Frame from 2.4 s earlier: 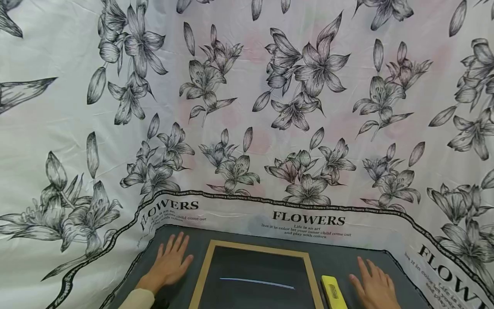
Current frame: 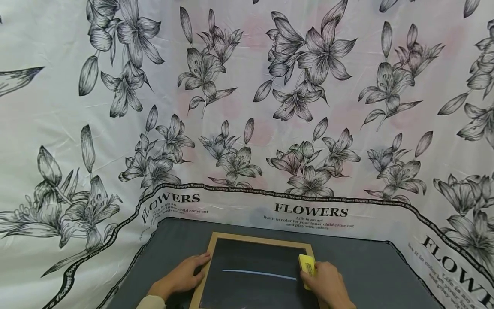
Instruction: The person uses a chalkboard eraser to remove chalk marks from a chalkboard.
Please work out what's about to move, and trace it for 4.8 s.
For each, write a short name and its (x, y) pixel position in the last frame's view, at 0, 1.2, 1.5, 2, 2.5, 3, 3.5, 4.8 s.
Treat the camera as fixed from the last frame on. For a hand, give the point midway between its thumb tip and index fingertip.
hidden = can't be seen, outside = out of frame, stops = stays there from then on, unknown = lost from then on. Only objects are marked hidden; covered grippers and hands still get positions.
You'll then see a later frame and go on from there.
yellow chalkboard eraser: (308, 270) (293, 276) (284, 275) (268, 272) (255, 269) (241, 267) (232, 266) (233, 267)
right hand: (311, 273) (297, 279) (287, 277) (273, 272) (259, 268) (244, 267) (234, 266) (235, 267)

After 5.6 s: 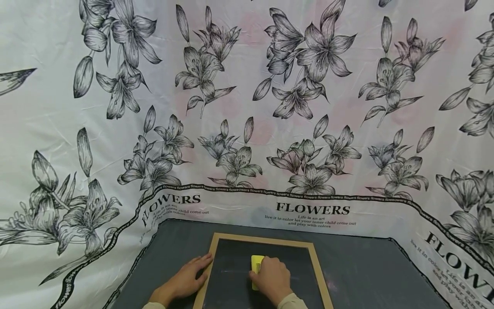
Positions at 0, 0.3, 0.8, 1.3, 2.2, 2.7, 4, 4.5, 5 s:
yellow chalkboard eraser: (258, 271) (269, 273) (289, 275) (307, 277) (308, 278) (300, 276) (269, 271) (258, 270) (249, 269)
right hand: (261, 269) (273, 270) (292, 274) (310, 276) (311, 277) (302, 276) (271, 269) (261, 267) (250, 267)

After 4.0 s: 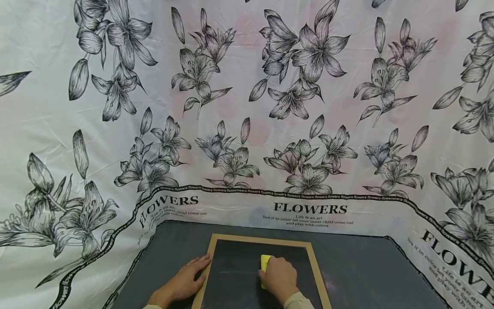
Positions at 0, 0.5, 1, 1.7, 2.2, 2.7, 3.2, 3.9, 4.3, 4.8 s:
yellow chalkboard eraser: (267, 271) (256, 270) (247, 269) (234, 268) (228, 269) (228, 269) (231, 270) (245, 272) (256, 273) (272, 275)
right hand: (269, 268) (259, 267) (248, 267) (235, 267) (229, 267) (230, 266) (233, 266) (248, 269) (258, 271) (274, 273)

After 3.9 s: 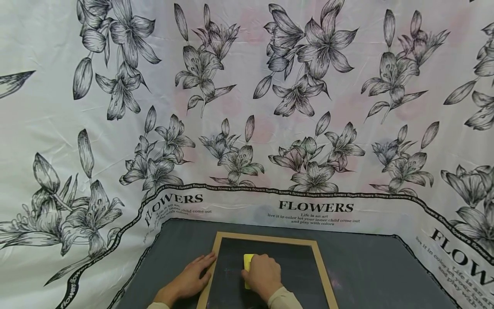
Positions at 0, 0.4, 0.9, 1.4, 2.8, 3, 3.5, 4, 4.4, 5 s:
yellow chalkboard eraser: (250, 270) (261, 271) (277, 274) (296, 276) (297, 276) (291, 275) (279, 274) (268, 272) (260, 271) (251, 270)
right hand: (253, 268) (263, 269) (279, 272) (297, 275) (299, 275) (293, 274) (280, 272) (269, 269) (261, 268) (252, 268)

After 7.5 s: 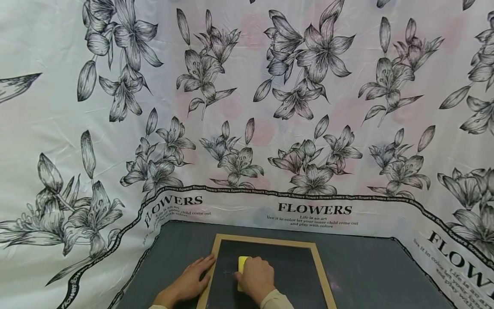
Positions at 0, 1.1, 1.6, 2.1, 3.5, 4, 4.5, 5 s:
yellow chalkboard eraser: (245, 273) (267, 276) (277, 277) (287, 278) (303, 280) (302, 280) (300, 279) (297, 279)
right hand: (246, 270) (269, 274) (279, 276) (289, 277) (305, 279) (303, 278) (302, 278) (299, 278)

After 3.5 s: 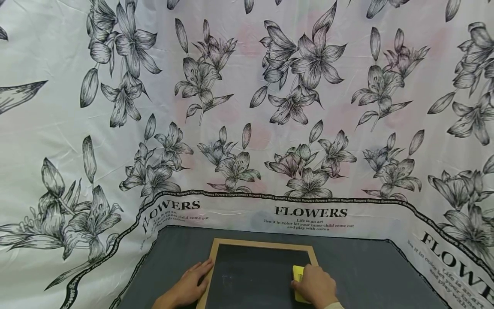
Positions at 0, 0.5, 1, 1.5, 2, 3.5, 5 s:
yellow chalkboard eraser: (301, 282) (300, 282) (298, 282) (294, 281) (286, 280) (272, 279) (261, 276)
right hand: (303, 281) (301, 281) (299, 280) (297, 281) (288, 278) (274, 276) (262, 274)

